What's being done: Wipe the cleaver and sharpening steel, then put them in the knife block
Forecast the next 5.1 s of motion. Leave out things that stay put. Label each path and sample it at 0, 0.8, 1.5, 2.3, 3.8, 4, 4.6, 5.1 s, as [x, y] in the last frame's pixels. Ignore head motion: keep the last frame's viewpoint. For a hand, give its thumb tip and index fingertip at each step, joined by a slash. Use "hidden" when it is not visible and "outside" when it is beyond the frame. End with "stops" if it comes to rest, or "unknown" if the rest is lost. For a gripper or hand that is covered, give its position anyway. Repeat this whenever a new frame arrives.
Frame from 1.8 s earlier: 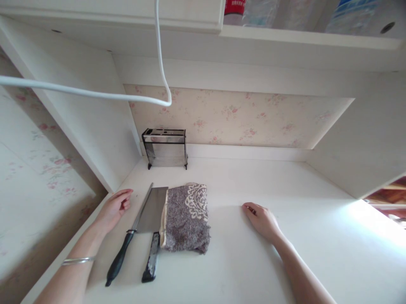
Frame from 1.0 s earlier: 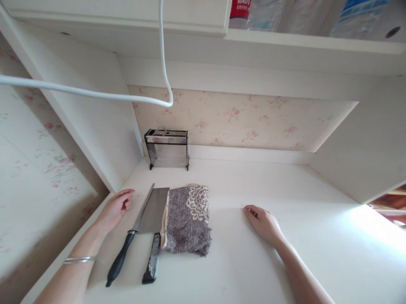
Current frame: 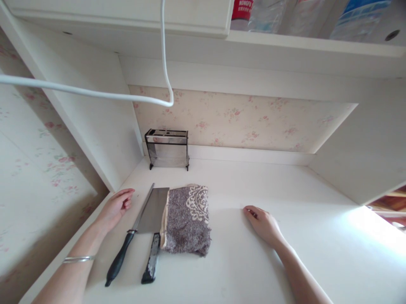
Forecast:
metal knife block with black frame: [168, 149] [168, 149] [168, 149] [168, 149] [168, 149] [168, 148] [205, 144] [227, 150]
left hand: [134, 194]/[134, 191] [134, 194]/[134, 191] [134, 193]/[134, 191] [133, 193]/[133, 191] [148, 131]/[148, 133] [150, 132]/[154, 135] [187, 132]/[188, 133] [213, 136]/[212, 137]
right hand: [247, 210]/[244, 211] [247, 210]/[244, 211] [247, 210]/[244, 211] [247, 210]/[243, 211] [184, 148]/[191, 138] [180, 145]/[183, 137] [221, 141]/[219, 133] [243, 148]/[241, 140]

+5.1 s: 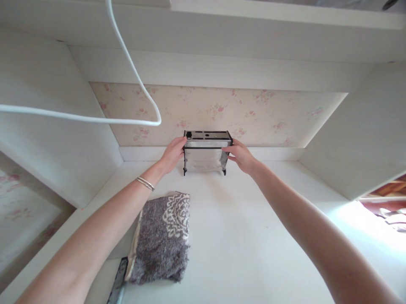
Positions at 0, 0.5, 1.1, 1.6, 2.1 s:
cleaver with dark handle: [123, 257] [123, 257] [123, 257] [123, 257] [123, 244]
gray-brown patterned cloth: [161, 237] [161, 237] [161, 239] [177, 211] [187, 208]
left hand: [188, 139]/[189, 139] [188, 141]/[189, 139] [137, 206]/[142, 201] [117, 287]/[112, 289] [125, 279]/[117, 285]
right hand: [223, 149]/[223, 141] [220, 152]/[221, 141] [191, 234]/[173, 230] [185, 226]/[183, 215] [197, 223]/[192, 209]

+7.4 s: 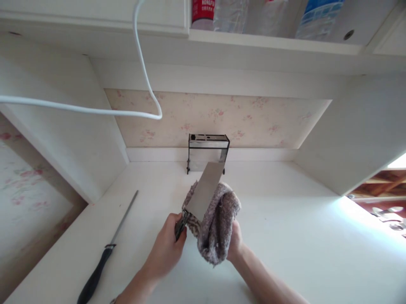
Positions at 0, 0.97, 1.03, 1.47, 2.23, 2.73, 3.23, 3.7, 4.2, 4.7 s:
cleaver with dark handle: [201, 198] [203, 193] [203, 194] [202, 211] [205, 211] [193, 195] [218, 189] [191, 223] [218, 134] [222, 120]
gray-brown patterned cloth: [216, 221] [206, 223] [209, 219] [222, 209] [267, 191] [239, 219] [256, 224] stops
left hand: [185, 227]/[185, 222] [175, 233]/[185, 221] [175, 232]/[184, 221] [171, 239]/[185, 222] [173, 237]/[182, 222] [183, 231]/[181, 216] [197, 221]/[200, 202] [190, 217]/[194, 209] [176, 211]/[174, 202] [179, 218]/[181, 211]
right hand: [219, 209]/[208, 209] [207, 212]/[207, 202] [210, 210]/[209, 200] [224, 199]/[223, 194] [277, 187]/[272, 183] [242, 196]/[243, 197] [207, 241]/[182, 213] [209, 221]/[188, 200] [229, 129]/[231, 125] [229, 107]/[234, 104]

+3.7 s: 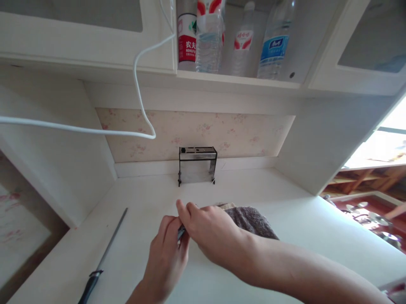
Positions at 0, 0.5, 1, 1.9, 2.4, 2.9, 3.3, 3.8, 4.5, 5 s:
cleaver with dark handle: [184, 230] [207, 148] [210, 134] [208, 150] [192, 214] [192, 218] stops
black-handled sharpening steel: [98, 269] [98, 269] [98, 269] [106, 252] [118, 247] [129, 243] [139, 240] [194, 214] [186, 213] [191, 218]
gray-brown patterned cloth: [248, 224] [248, 224] [248, 224] [248, 224] [248, 224] [248, 224] [248, 224] [239, 224] [220, 189] [208, 210]
left hand: [183, 227]/[186, 218] [169, 223]/[167, 214] [172, 230]/[173, 224] [118, 254]/[118, 249] unknown
right hand: [200, 228]/[181, 209] [214, 143]/[215, 140] [214, 125]/[218, 122] [218, 153]/[218, 144] [205, 233]/[195, 230] [205, 240]/[199, 241] [208, 244]/[196, 242] [252, 241]/[245, 217] [230, 194]/[226, 187] [216, 210]/[203, 205]

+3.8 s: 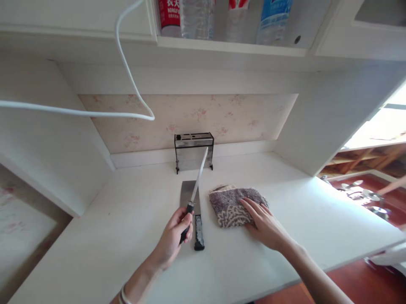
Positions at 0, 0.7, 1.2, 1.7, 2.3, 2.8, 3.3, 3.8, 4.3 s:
black-handled sharpening steel: [192, 200] [184, 199] [189, 204] [195, 200] [204, 201] [203, 213] [207, 218] [171, 198] [155, 196]
gray-brown patterned cloth: [237, 207] [217, 175] [206, 195] [205, 197] [203, 200] [226, 187] [249, 184] [278, 188] [250, 214]
left hand: [191, 214]/[192, 216] [182, 214]/[185, 216] [186, 216]/[188, 221] [191, 225]/[190, 224] [195, 219]/[197, 222] [197, 226]/[199, 227] [199, 229]/[198, 234] [170, 208]/[169, 213] [155, 207]/[155, 212]
right hand: [249, 221]/[242, 200] [227, 179]/[224, 173] [213, 195]/[200, 191] unknown

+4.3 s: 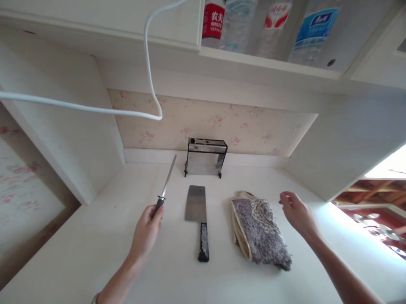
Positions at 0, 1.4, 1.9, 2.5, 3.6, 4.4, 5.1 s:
cleaver with dark handle: [197, 212] [233, 130] [225, 128] [221, 126] [220, 144] [224, 142] [224, 142]
black-handled sharpening steel: [162, 196] hidden [159, 200] [161, 200] [165, 196] [192, 121] [208, 117]
right hand: [278, 197]/[276, 196] [249, 114]/[248, 121] [228, 111]/[234, 117] [227, 102]/[234, 112] [214, 139]/[218, 144] [235, 190]/[231, 193] [232, 194]/[228, 197]

